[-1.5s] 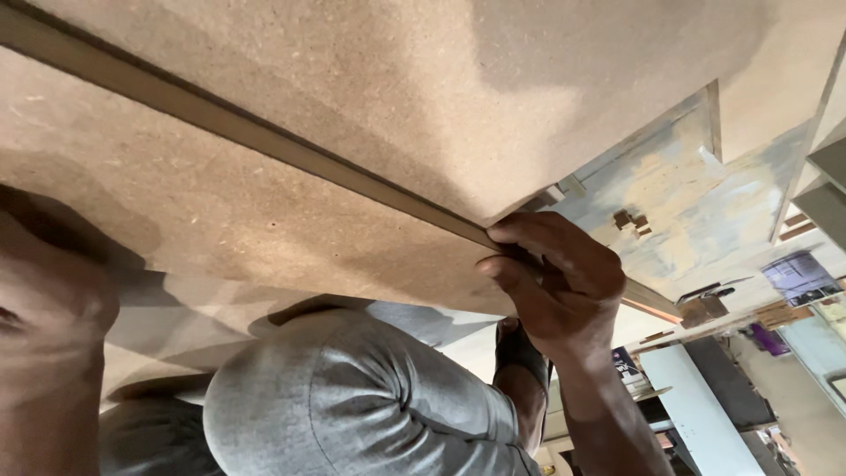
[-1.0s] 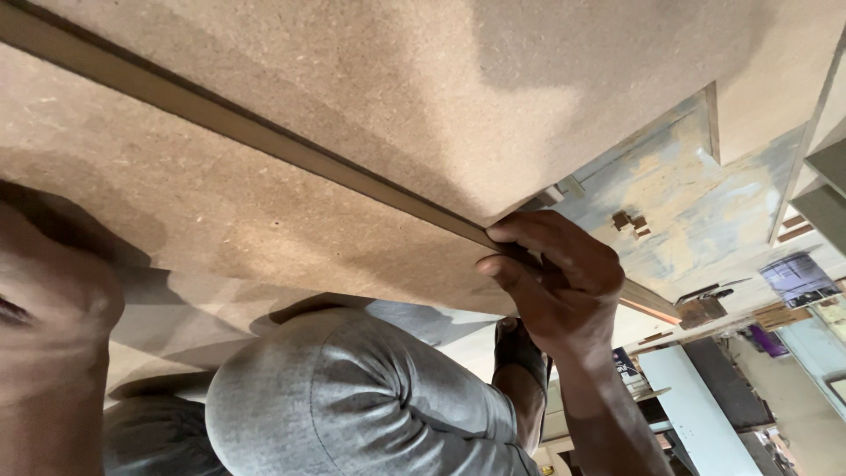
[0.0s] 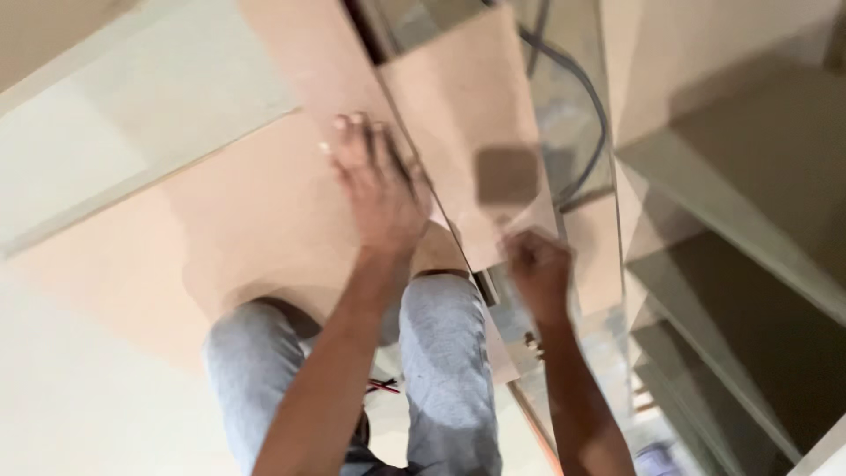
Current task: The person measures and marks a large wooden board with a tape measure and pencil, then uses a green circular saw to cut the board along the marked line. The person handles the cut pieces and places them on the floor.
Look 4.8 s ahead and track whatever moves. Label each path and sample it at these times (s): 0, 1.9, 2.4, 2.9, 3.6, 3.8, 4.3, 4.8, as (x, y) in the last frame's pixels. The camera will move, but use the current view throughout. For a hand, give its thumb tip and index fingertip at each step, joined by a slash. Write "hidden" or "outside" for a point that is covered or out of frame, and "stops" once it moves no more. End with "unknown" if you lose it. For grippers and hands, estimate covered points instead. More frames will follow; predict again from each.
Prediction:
green circular saw: hidden outside (529, 449) (528, 454) outside outside (521, 462) (496, 378)
long narrow MDF strip: (364, 145) (389, 412) stops
right hand: (512, 239)/(507, 248) (572, 379)/(574, 371) (536, 367)/(543, 363) (527, 353)/(534, 356) (524, 325)/(531, 328) (519, 310)/(526, 308) (505, 252)/(513, 252) (487, 177)/(499, 190)

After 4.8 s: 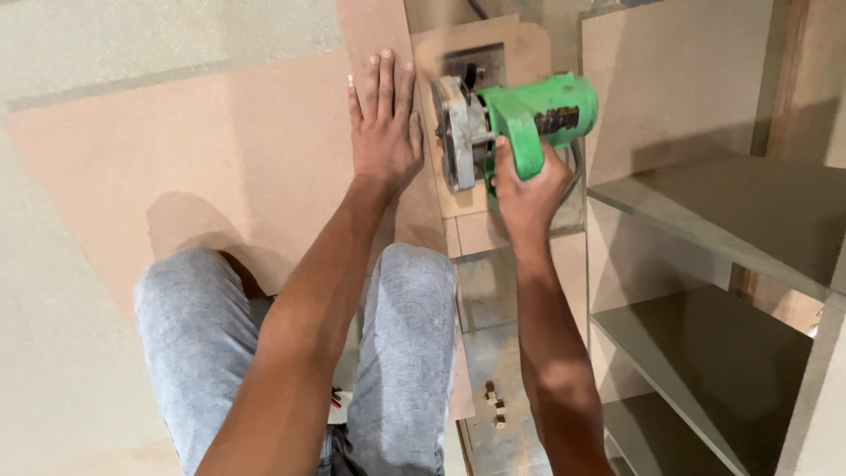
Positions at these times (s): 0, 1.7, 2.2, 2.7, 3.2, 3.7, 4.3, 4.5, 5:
green circular saw: (506, 122) outside outside (517, 48) (407, 185) stops
long narrow MDF strip: (393, 145) (393, 145) (401, 162) (495, 151) (529, 51) (492, 226) stops
large MDF board: (264, 172) (264, 172) (264, 172) (244, 176) (213, 183) (252, 216) (281, 210) (250, 241) (227, 179)
red pencil: (336, 401) (336, 401) (336, 401) (336, 401) (336, 401) (336, 401) (176, 447) (189, 435) (263, 390)
yellow tape measure: hidden hidden hidden hidden (197, 442) (197, 442) (183, 443) (186, 429) (211, 413)
left hand: (414, 117)/(406, 63) (409, 89)/(399, 31) (411, 75)/(398, 34) unknown
right hand: (500, 138)/(507, 156) outside (503, 187)/(548, 144) (462, 256)/(513, 224) (518, 178)/(556, 150) (356, 285)/(359, 258) (239, 399)/(214, 368) (230, 402)/(211, 371) (284, 312)/(273, 287)

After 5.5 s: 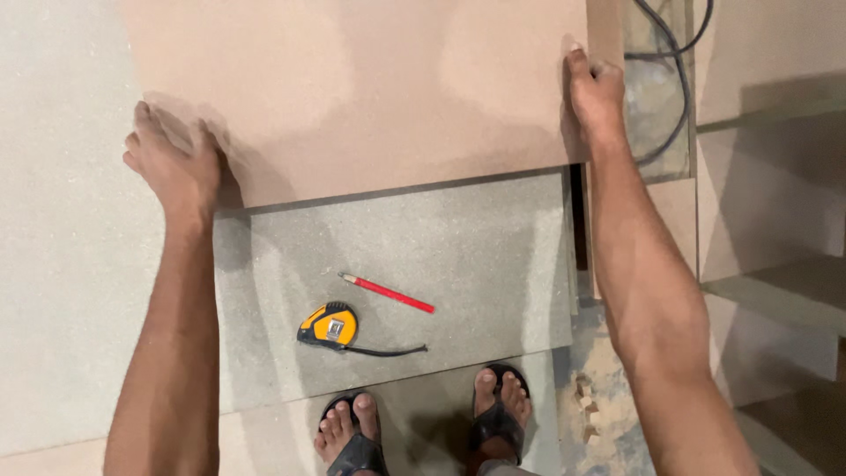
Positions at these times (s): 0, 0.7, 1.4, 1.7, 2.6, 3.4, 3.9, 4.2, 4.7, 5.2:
large MDF board: (364, 79) (323, 22) (298, 86) (333, 118) (314, 145) (317, 135) stops
red pencil: (389, 294) (389, 294) (389, 294) (389, 294) (316, 295) (252, 205) (209, 202) (230, 208) (381, 205) (393, 300)
left hand: (196, 131)/(139, 113) outside outside (68, 184)/(89, 202) (223, 175)/(198, 150) (322, 202)/(310, 164) (281, 203)/(262, 167) (279, 209)/(262, 167) (275, 217)/(257, 174) (372, 282)/(361, 255)
right hand: (574, 55)/(574, 88) (665, 49)/(635, 68) (593, 104)/(565, 69) (575, 103)/(563, 137) (373, 270)/(356, 249) (356, 154)/(334, 152) (288, 178)/(284, 170) (311, 172)/(308, 169) (414, 167)/(410, 164) (406, 226)/(399, 219)

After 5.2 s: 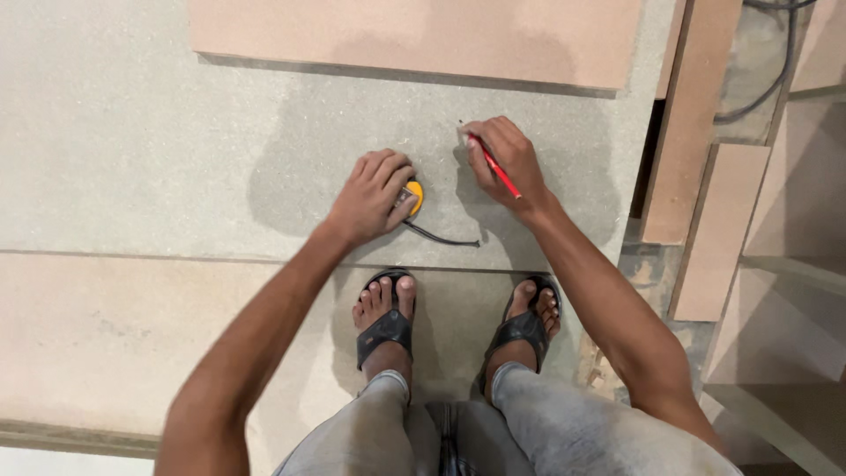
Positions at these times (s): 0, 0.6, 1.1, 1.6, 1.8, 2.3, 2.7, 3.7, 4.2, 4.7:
large MDF board: (416, 29) (398, 35) (391, 56) (382, 43) stops
red pencil: (494, 163) (599, 49) (473, 81) (402, 93) (457, 43) (444, 75) (464, 74) (480, 59) (476, 148) (446, 154)
left hand: (415, 197)/(411, 168) (246, 61)/(202, 23) (312, 108)/(298, 69) (333, 86)/(325, 50) (334, 85)/(328, 50) (332, 84)/(325, 48) (331, 87)/(323, 50) (332, 87)/(327, 51) (311, 66)/(310, 47) (307, 48)/(311, 27)
right hand: (472, 141)/(467, 131) (590, 39)/(620, 9) (484, 63)/(476, 53) (407, 94)/(400, 84) (448, 50)/(446, 44) (434, 74)/(431, 68) (443, 67)/(440, 61) (458, 52)/(457, 48) (468, 131)/(461, 116) (461, 178)/(482, 172)

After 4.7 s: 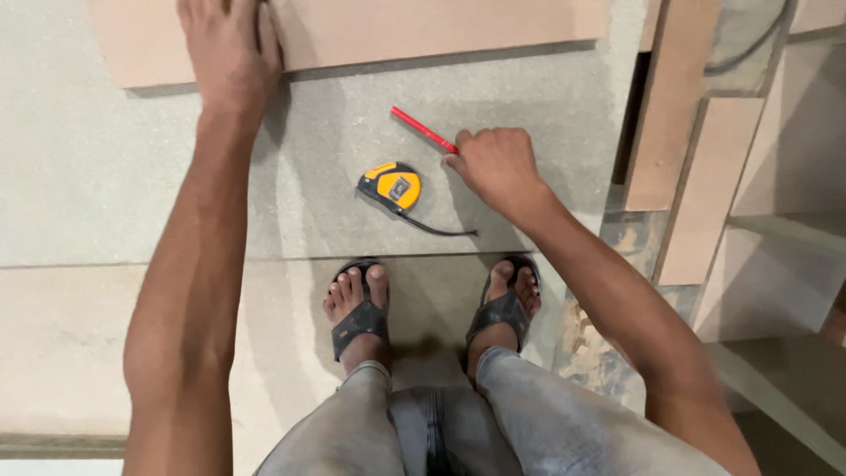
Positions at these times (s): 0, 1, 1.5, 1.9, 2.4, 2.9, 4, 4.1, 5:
left hand: (253, 17)/outside (422, 19)/(468, 24) (397, 32)/(433, 44) unknown
right hand: (447, 160)/(470, 151) (381, 185)/(387, 111) (536, 60)/(546, 12) unknown

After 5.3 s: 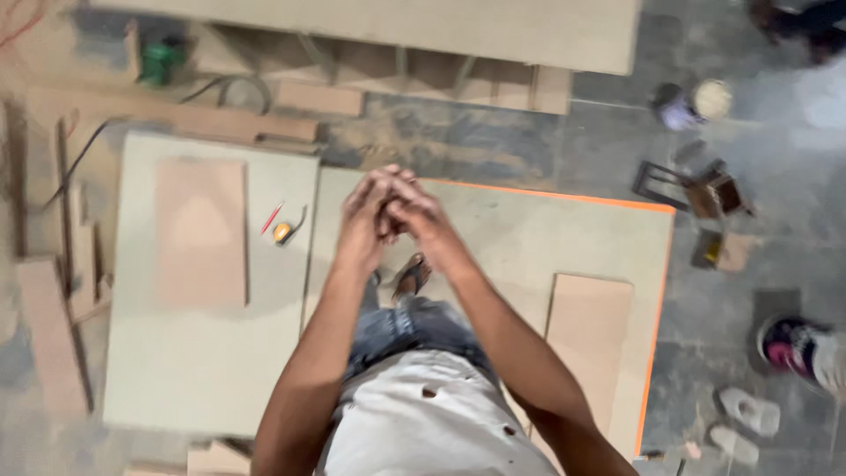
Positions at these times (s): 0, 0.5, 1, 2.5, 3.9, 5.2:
left hand: (382, 182)/(395, 172) (377, 175)/(397, 190) (363, 185)/(405, 174) (395, 246)/(394, 240) (356, 344)/(357, 339) (275, 135)/(276, 136)
right hand: (393, 206)/(378, 178) (386, 220)/(385, 192) (366, 258)/(358, 218) (433, 278)/(435, 277) (336, 305)/(335, 300) (348, 71)/(348, 60)

